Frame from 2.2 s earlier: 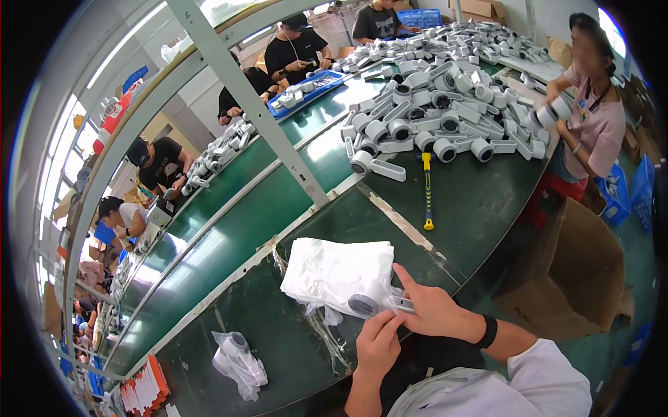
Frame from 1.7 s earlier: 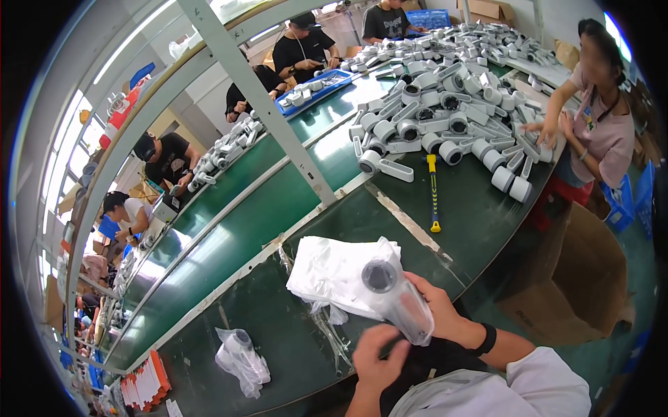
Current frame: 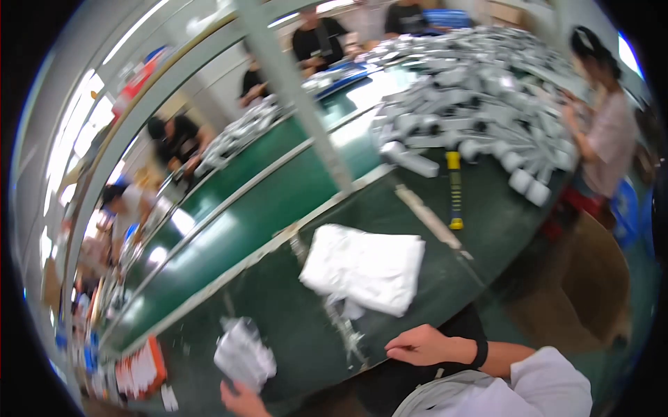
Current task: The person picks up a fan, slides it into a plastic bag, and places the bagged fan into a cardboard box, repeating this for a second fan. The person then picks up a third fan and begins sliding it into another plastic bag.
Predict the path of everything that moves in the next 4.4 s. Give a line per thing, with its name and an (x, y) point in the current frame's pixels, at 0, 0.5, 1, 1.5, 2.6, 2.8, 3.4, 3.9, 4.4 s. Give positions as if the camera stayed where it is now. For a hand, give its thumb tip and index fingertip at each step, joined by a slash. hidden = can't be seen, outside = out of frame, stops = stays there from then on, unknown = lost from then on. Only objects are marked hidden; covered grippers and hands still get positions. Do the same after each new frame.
white handheld fan: (539, 188) (539, 188) (541, 197) (520, 226) (451, 270) (442, 311) (423, 301) (422, 297) (414, 296)
clear plastic bag: hidden hidden (371, 265) (372, 268) (391, 283) (394, 285) (390, 285) (402, 290) (407, 291)
left hand: (243, 375)/(231, 375) (370, 326)/(360, 309) (397, 294)/(392, 286) (383, 285)/(382, 280) (396, 293)/(390, 288) (402, 297)/(395, 288) (390, 312)/(386, 298) (408, 310)/(406, 302) (425, 311)/(429, 302)
right hand: (398, 349)/(396, 343) (557, 191)/(554, 176) (552, 194)/(546, 182) (518, 244)/(516, 227) (436, 299)/(449, 272) (454, 319)/(448, 279) (435, 309)/(423, 283) (432, 310)/(431, 276) (427, 313)/(427, 271)

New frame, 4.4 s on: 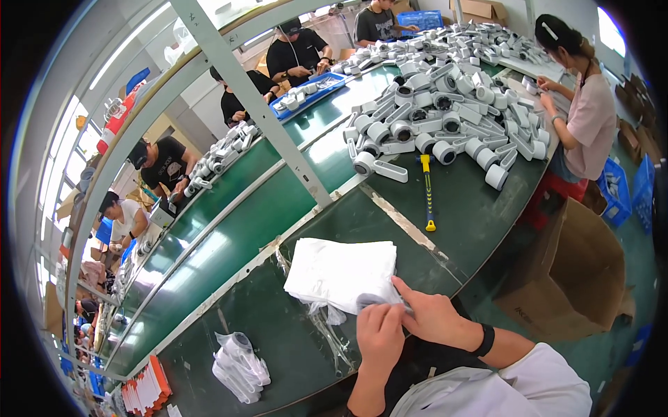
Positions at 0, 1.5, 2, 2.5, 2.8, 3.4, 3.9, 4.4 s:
white handheld fan: (382, 300) (346, 322) (251, 382) (224, 392) (225, 382) (222, 384) stops
white handheld fan: (500, 172) (500, 172) (500, 172) (500, 172) (500, 172) (500, 172) (498, 178) (482, 206)
clear plastic bag: (374, 296) (347, 321) (254, 383) (224, 392) (225, 382) (222, 384) stops
left hand: (397, 314)/(399, 305) (348, 325)/(363, 310) (268, 386)/(252, 381) (237, 401)/(226, 404) (246, 398)/(234, 399) (243, 398)/(236, 395) (372, 306)/(368, 296) (374, 294)/(368, 291)
right hand: (402, 316)/(397, 276) (385, 312)/(378, 309) (390, 336)/(386, 337) (391, 330)/(391, 332) (393, 330)/(392, 330) (483, 220)/(482, 214) (510, 173)/(504, 163) (486, 229)/(483, 210)

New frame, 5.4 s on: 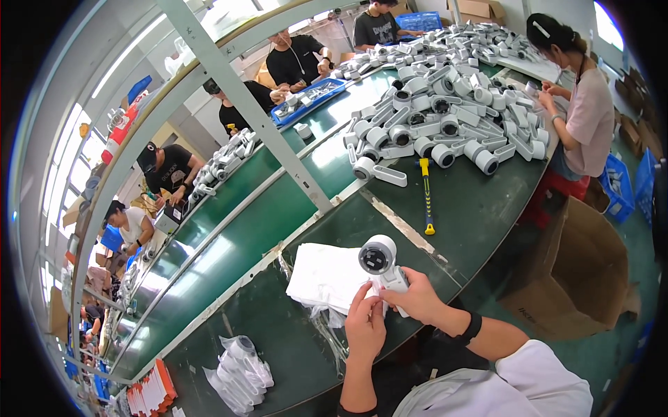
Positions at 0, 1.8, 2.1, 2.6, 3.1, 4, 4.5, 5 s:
white handheld fan: (384, 267) (406, 323) (397, 317) (389, 301) (396, 294) (351, 314) (320, 324) (313, 327)
clear plastic bag: (350, 287) (373, 294) (364, 297) (376, 298) (394, 293) (356, 311) (326, 320) (321, 324)
left hand: (379, 303)/(379, 299) (372, 303)/(371, 300) (368, 317)/(366, 313) (392, 322)/(396, 314) (411, 328)/(413, 323) (353, 322)/(362, 305) (330, 338)/(326, 321) (322, 335)/(330, 322)
right hand: (381, 294)/(384, 282) (424, 327)/(412, 276) (413, 319)/(394, 296) (404, 314)/(399, 280) (400, 304)/(400, 280) (390, 298)/(387, 294) (384, 334)/(383, 306) (374, 323)/(374, 320)

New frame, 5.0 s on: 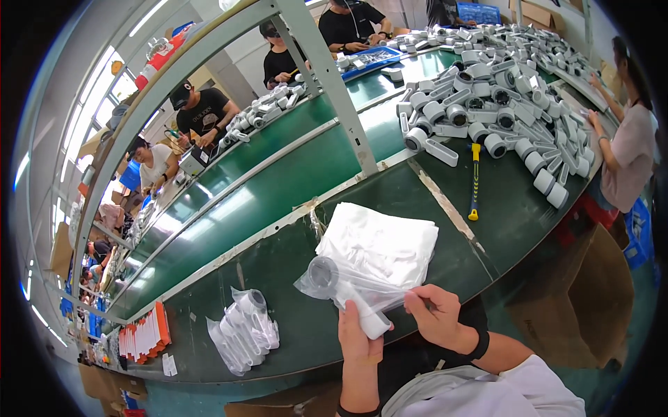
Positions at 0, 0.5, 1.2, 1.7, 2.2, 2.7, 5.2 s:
white handheld fan: (236, 343) (236, 343) (236, 343) (236, 343) (236, 343) (234, 338) outside
white handheld fan: (224, 347) (224, 347) (224, 347) (224, 347) (224, 347) (219, 342) outside
white handheld fan: (340, 291) (335, 298) (339, 300) (271, 331) (216, 355) (220, 351) outside
clear plastic bag: (236, 343) (236, 343) (236, 343) (236, 343) (236, 343) (234, 338) outside
clear plastic bag: (224, 347) (224, 347) (224, 347) (224, 347) (224, 347) (219, 342) outside
clear plastic bag: (350, 290) (338, 294) (339, 300) (276, 332) (216, 355) (220, 351) outside
left hand: (347, 302)/(356, 289) (353, 301)/(339, 282) (346, 302)/(340, 284) (275, 333)/(272, 326) (226, 365)/(209, 361) (251, 350)/(231, 345) outside
right hand: (406, 298)/(405, 295) (387, 315)/(399, 291) (392, 318)/(394, 314) (411, 320)/(415, 317) (409, 316)/(414, 315) (411, 315)/(416, 315) (396, 320)/(391, 315)

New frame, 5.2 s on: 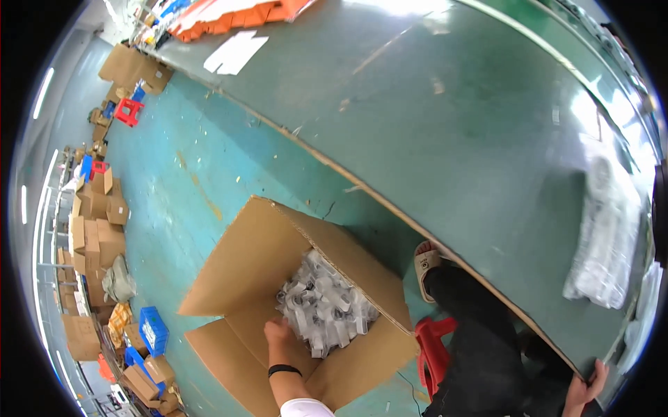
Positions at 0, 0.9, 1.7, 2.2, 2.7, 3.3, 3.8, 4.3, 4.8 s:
pair of bagged white fans: (603, 235) (594, 208) (222, 327) (297, 308) (298, 303) hidden hidden hidden hidden
left hand: (286, 318)/(279, 319) (584, 250)/(575, 202) (264, 355)/(236, 351) (306, 316)/(295, 319) (298, 304)/(292, 306) (571, 342)/(572, 333) unknown
right hand: (585, 362)/(597, 360) (565, 386)/(575, 376) (562, 373)/(578, 366) (575, 376)/(591, 368) (570, 387)/(589, 371) (582, 409)/(591, 403) unknown

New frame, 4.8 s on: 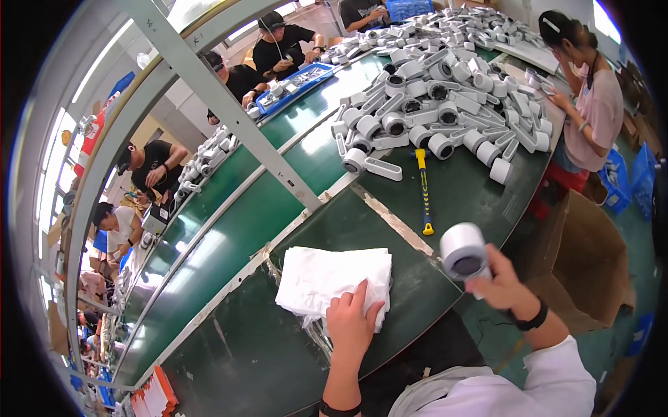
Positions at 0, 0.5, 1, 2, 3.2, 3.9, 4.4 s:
white handheld fan: (467, 257) (399, 276) (362, 264) (364, 254) (356, 264) (364, 260) (381, 267)
left hand: (377, 303)/(362, 288) (366, 298)/(362, 294) (349, 297)/(349, 291) (347, 294)/(347, 288) (343, 297)/(340, 290) (332, 300)/(330, 295) (348, 299)/(344, 291)
right hand: (467, 280)/(468, 259) (398, 303)/(400, 289) (363, 301)/(371, 275) (367, 285)/(375, 262) (360, 298)/(363, 278) (376, 286)/(380, 266) (376, 302)/(383, 274)

